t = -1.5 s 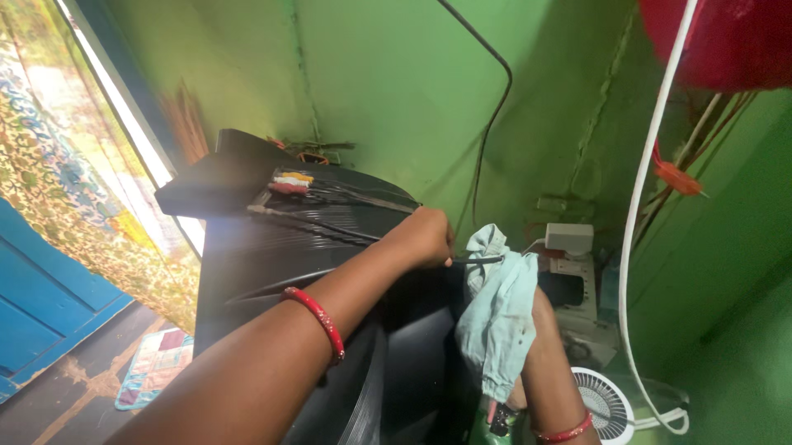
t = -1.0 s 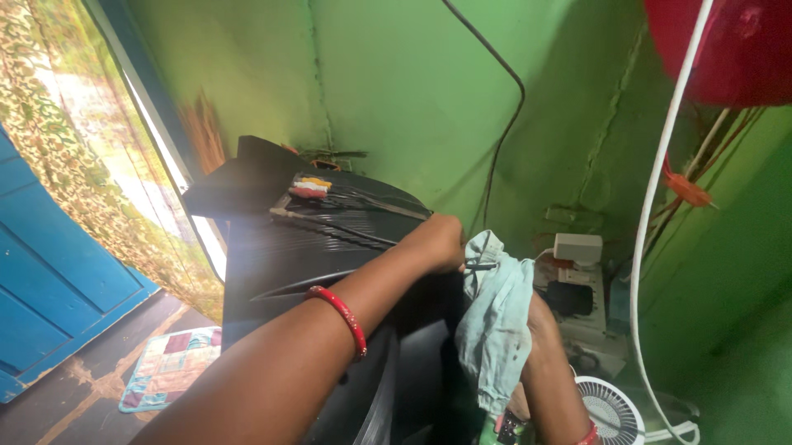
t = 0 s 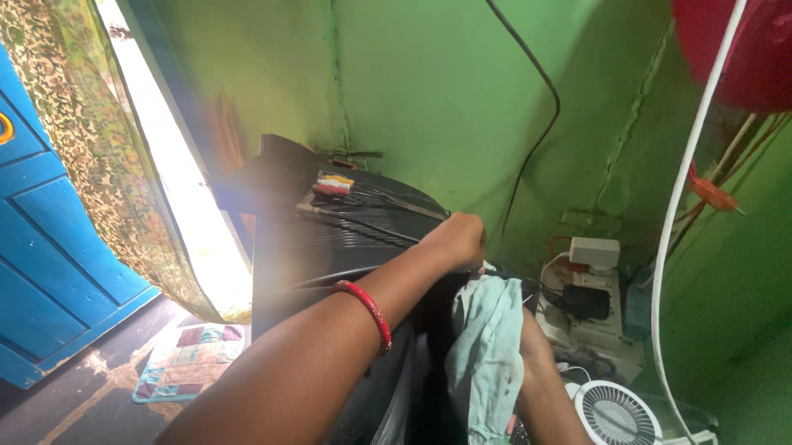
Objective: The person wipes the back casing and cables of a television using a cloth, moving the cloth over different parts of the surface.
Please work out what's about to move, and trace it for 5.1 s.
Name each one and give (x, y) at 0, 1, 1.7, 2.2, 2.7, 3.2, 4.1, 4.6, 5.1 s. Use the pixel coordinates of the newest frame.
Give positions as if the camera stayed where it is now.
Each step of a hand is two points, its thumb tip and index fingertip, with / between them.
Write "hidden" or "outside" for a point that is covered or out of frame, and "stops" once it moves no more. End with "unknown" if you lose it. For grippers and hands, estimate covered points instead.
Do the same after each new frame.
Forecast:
light blue cloth: (486, 346) (538, 302) (531, 208) (466, 229) (462, 239) (479, 225) (463, 240) (458, 242) (438, 206)
thick black coaxial cable: (445, 253) (438, 262) (431, 260) (429, 239) stops
AV cable with red, white and yellow plugs: (396, 201) (396, 201) (396, 201) (368, 191) (366, 192) (367, 196) (367, 197) (382, 200) (364, 158)
left hand: (479, 271)/(476, 255) (473, 269)/(478, 262) (455, 280)/(458, 266) (397, 195)/(394, 186) (377, 184)/(376, 180) (378, 192)/(377, 191) (372, 196)/(370, 193) (380, 207)/(369, 199) (363, 172)/(362, 162)
right hand: (494, 288)/(483, 289) (588, 252)/(553, 242) (559, 137)/(538, 137) (464, 180)/(457, 169) (419, 202)/(428, 176) (404, 202)/(405, 180) (413, 197)/(421, 187) (425, 198)/(424, 178) (409, 153)/(406, 137)

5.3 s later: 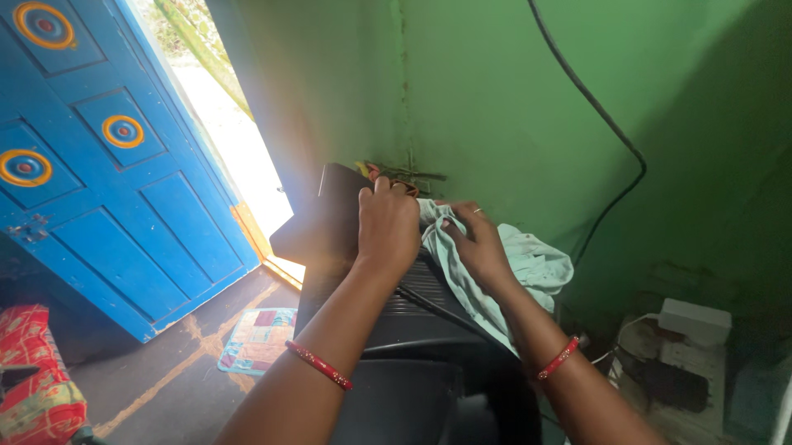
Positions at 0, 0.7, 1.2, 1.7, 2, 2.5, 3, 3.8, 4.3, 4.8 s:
light blue cloth: (517, 266) (512, 265) (485, 272) (498, 283) (520, 272) (522, 296) (520, 293) (538, 279) stops
AV cable with red, white and yellow plugs: (415, 210) (411, 221) (411, 217) (418, 242) (421, 242) (430, 258) (436, 257) (424, 246) stops
left hand: (403, 221)/(406, 214) (408, 219)/(405, 215) (403, 225)/(405, 223) (427, 244)/(419, 245) (424, 244)/(425, 237) (432, 248)/(420, 242) (428, 253)/(418, 245) (426, 256)/(426, 247) (435, 247)/(427, 232) (425, 239)/(425, 232)
right hand: (444, 223)/(441, 208) (429, 242)/(425, 229) (454, 217)/(454, 208) (454, 233)/(445, 221) (442, 246)/(447, 220) (467, 251)/(471, 233) (484, 241)/(483, 223) (469, 260)/(463, 237) (454, 267)/(444, 248) (463, 266)/(450, 245)

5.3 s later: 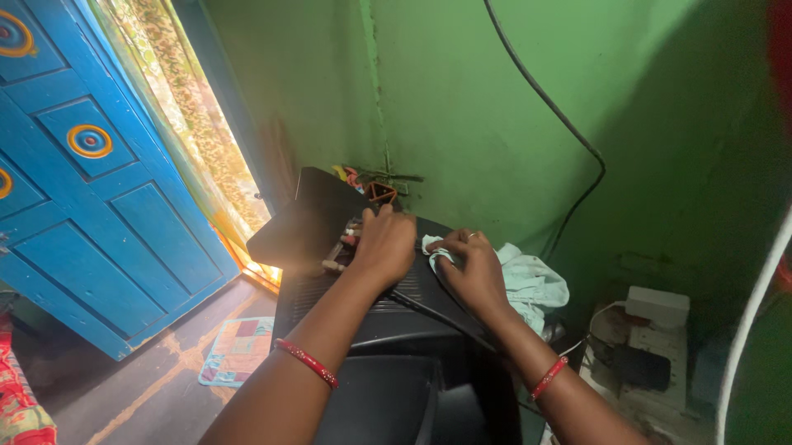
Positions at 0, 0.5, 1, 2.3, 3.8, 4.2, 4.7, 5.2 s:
light blue cloth: (522, 282) (519, 279) (528, 292) (511, 307) (521, 328) (521, 324) (529, 332) (539, 344)
AV cable with red, white and yellow plugs: (406, 245) (408, 246) (416, 248) (425, 248) (440, 260) (445, 257) (453, 256) (455, 260)
left hand: (406, 243)/(407, 233) (406, 245)/(416, 227) (415, 259)/(414, 249) (446, 255)/(441, 252) (490, 277)/(478, 275) (492, 267)/(488, 267) (494, 265)/(489, 260) (494, 273)/(485, 273)
right hand: (442, 261)/(430, 247) (439, 262)/(426, 248) (453, 261)/(441, 250) (466, 268)/(461, 244) (514, 291)/(509, 267) (519, 290)/(512, 263) (525, 299)/(522, 274) (543, 313)/(539, 289)

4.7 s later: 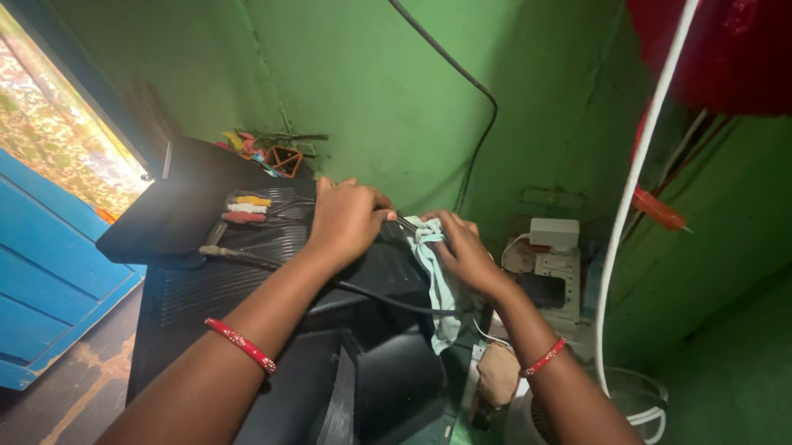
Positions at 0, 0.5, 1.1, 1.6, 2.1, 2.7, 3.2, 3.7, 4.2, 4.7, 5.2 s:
light blue cloth: (438, 274) (450, 284) (448, 285) (464, 288) (469, 291) (468, 300) (466, 290) (461, 289) (460, 286) (476, 270) (496, 232)
AV cable with red, white and yellow plugs: (353, 213) (356, 217) (358, 214) (365, 215) (365, 218) (379, 220) (379, 218) (373, 223) stops
left hand: (394, 216)/(390, 211) (397, 223)/(390, 225) (419, 236)/(413, 238) (423, 234)/(419, 233) (421, 238)/(415, 236) (457, 248)/(457, 247) (458, 239)/(448, 230) (460, 242)/(449, 243) (465, 228)/(463, 240) (454, 236)/(446, 234) (433, 237)/(435, 239)
right hand: (432, 244)/(426, 220) (450, 255)/(444, 232) (452, 257)/(445, 234) (467, 259)/(462, 238) (473, 261)/(470, 239) (474, 261)/(474, 236) (477, 259)/(474, 235) (470, 262)/(474, 237) (465, 257)/(472, 237) (503, 244)/(503, 228) (537, 228)/(548, 207)

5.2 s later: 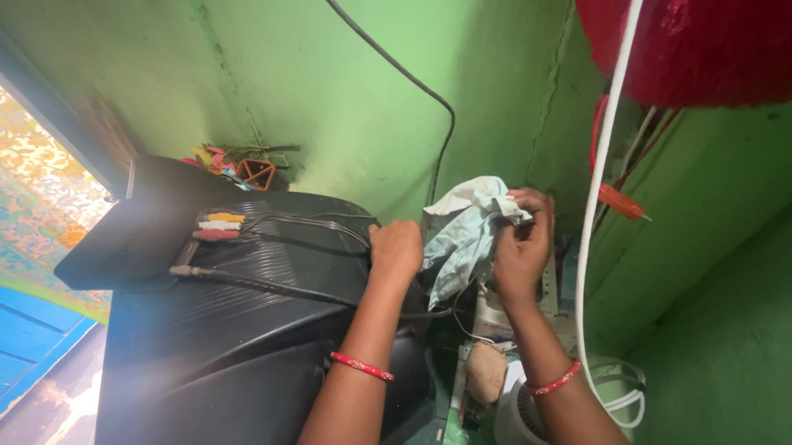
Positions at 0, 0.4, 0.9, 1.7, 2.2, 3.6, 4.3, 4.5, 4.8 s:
light blue cloth: (468, 232) (485, 228) (465, 292) (477, 332) (493, 321) (469, 303) (459, 297) stops
thick black coaxial cable: (350, 305) (350, 305) (350, 305) (350, 305) (423, 318) (429, 355) (392, 379) (382, 397) (362, 434)
AV cable with red, white and yellow plugs: (344, 231) (347, 230) (348, 235) (338, 247) stops
left hand: (409, 241)/(411, 242) (416, 241)/(416, 244) (421, 246)/(420, 246) (443, 270)/(440, 267) (459, 308)/(453, 310) (472, 333)/(470, 328) (471, 344)/(471, 336) (468, 353)/(470, 347) (463, 360)/(464, 356)
right hand: (506, 226)/(515, 205) (520, 224)/(516, 203) (493, 257)/(503, 243) (506, 307)/(512, 297) (512, 318)/(526, 303) (488, 295)/(474, 291) (478, 281)/(469, 276) (473, 277)/(466, 272) (469, 274)/(462, 270)

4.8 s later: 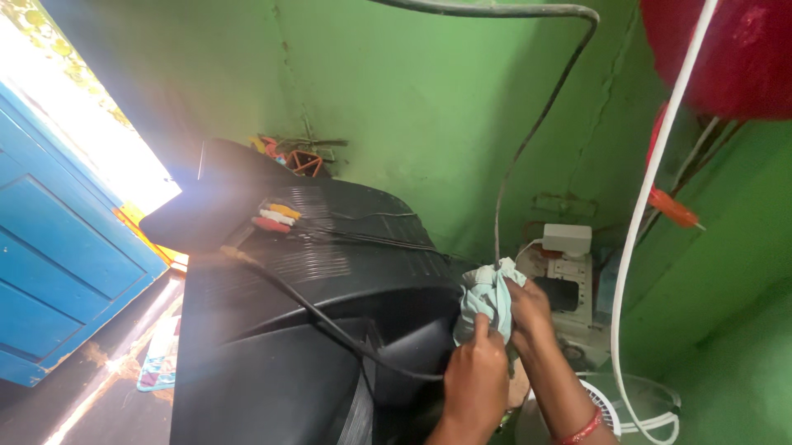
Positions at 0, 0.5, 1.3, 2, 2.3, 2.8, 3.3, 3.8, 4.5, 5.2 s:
light blue cloth: (488, 297) (485, 294) (487, 336) (468, 316) (451, 309) (418, 259) (404, 238) (388, 233) (341, 201) (359, 210)
thick black coaxial cable: (433, 378) (407, 412) (372, 432) (358, 426) (343, 435) (211, 386) stops
left hand: (494, 360)/(496, 356) (481, 361)/(481, 356) (458, 381)/(464, 374) (456, 385)/(458, 385) (457, 403)/(456, 397) (438, 400)/(423, 377) (400, 379)/(373, 297) (335, 320)/(297, 251) (334, 320)/(301, 247) (327, 322)/(300, 248)
right hand: (503, 277)/(496, 273) (493, 277)/(491, 273) (479, 310)/(494, 290) (467, 281)/(472, 256) (438, 274)/(429, 248) (358, 247)/(332, 220) (339, 231)/(308, 212) (320, 228)/(296, 208) (277, 211)/(241, 203) (292, 194)/(262, 189)

